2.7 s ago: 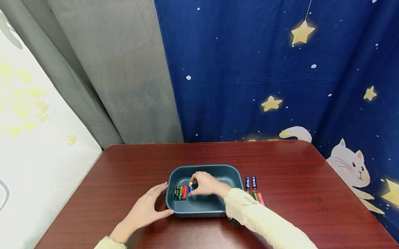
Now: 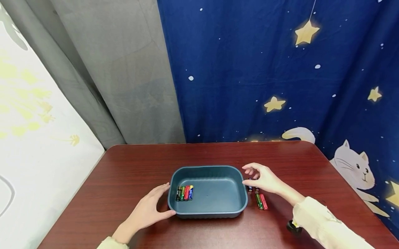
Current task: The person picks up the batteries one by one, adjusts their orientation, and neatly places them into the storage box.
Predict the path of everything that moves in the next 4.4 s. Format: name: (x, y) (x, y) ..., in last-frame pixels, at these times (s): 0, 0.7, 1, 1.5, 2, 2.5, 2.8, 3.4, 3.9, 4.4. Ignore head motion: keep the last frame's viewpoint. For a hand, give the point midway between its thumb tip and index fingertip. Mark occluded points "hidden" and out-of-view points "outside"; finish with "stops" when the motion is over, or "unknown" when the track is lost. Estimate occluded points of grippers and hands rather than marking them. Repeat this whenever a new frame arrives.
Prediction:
red battery: (264, 201) (264, 201) (264, 201) (264, 201) (264, 201) (265, 201) (266, 201) (267, 196) (267, 190) (262, 179)
right hand: (239, 176) (258, 190) (260, 198) (259, 202) (260, 204) (260, 204) (261, 204) (263, 199) (262, 192) (258, 182)

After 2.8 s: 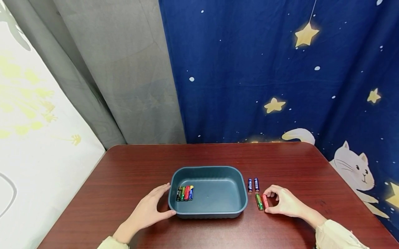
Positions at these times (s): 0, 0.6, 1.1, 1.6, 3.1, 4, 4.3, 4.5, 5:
red battery: (266, 201) (267, 197) (267, 190) (262, 180) (223, 179) (210, 186) (204, 189) (202, 189) (198, 191)
right hand: (261, 205) (263, 199) (262, 193) (259, 182) (218, 182) (205, 189) (199, 191) (197, 192) (193, 195)

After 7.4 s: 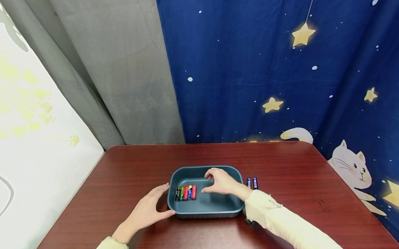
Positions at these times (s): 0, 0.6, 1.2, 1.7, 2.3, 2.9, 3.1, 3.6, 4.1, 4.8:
dark blue battery: (255, 183) (255, 183) (255, 183) (255, 183) (255, 183) (255, 183) (255, 183) (257, 181) (258, 174) (242, 170)
right hand: (200, 186) (213, 180) (234, 171) (248, 173) (253, 182) (252, 185) (252, 186) (253, 183) (254, 177) (238, 173)

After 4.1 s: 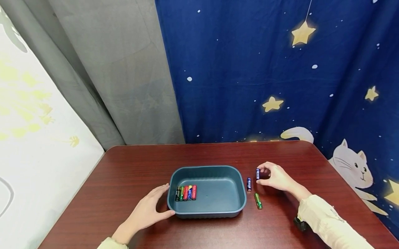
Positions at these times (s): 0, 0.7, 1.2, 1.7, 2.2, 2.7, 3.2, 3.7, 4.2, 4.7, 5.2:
dark blue battery: (257, 174) (241, 170) (225, 175) (214, 181) (207, 185) (202, 188) (200, 190) stops
right hand: (254, 177) (238, 173) (221, 177) (210, 183) (203, 188) (199, 189) (196, 191) (193, 194) (191, 194) (196, 189) (206, 183)

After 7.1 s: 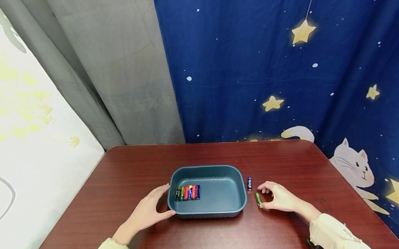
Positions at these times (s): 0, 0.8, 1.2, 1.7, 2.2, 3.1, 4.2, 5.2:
green battery: (258, 201) (258, 199) (260, 190) (251, 179) (236, 177) (213, 187) (203, 192) (204, 192)
right hand: (256, 199) (255, 202) (256, 193) (248, 182) (232, 179) (209, 189) (199, 195) (199, 185)

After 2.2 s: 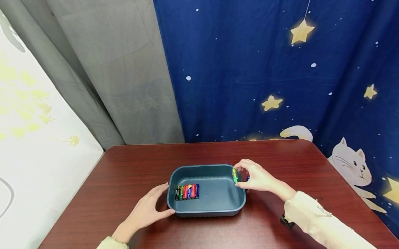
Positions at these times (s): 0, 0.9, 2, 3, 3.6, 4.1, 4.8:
green battery: (235, 176) (213, 186) (202, 191) stops
right hand: (232, 178) (209, 189) (198, 194) (198, 184) (215, 173) (243, 167) (247, 182)

